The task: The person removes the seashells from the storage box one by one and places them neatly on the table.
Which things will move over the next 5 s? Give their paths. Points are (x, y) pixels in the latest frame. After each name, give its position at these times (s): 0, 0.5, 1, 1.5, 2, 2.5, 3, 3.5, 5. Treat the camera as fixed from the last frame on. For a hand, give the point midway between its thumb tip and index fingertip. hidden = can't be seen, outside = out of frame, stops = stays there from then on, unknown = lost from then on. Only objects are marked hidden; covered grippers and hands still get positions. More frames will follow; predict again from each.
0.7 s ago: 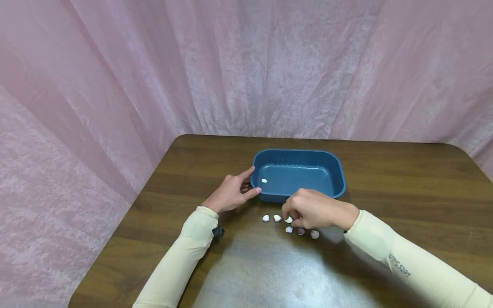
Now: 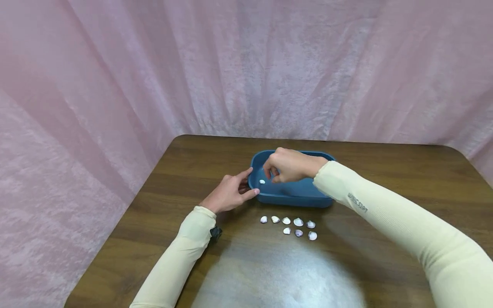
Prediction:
small white seashell: (262, 181) (262, 181) (263, 181) (264, 180) (272, 178) (281, 185) (278, 199) (296, 228) hidden
right hand: (269, 183) (262, 178) (258, 180) (262, 179) (269, 177) (278, 184) (275, 198) (279, 212) (280, 230)

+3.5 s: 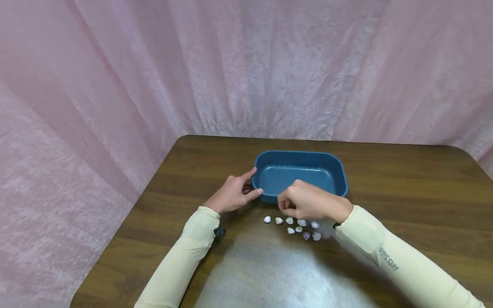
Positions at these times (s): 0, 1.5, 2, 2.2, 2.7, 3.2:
right hand: (282, 213) (283, 231) (286, 225) (295, 227) stops

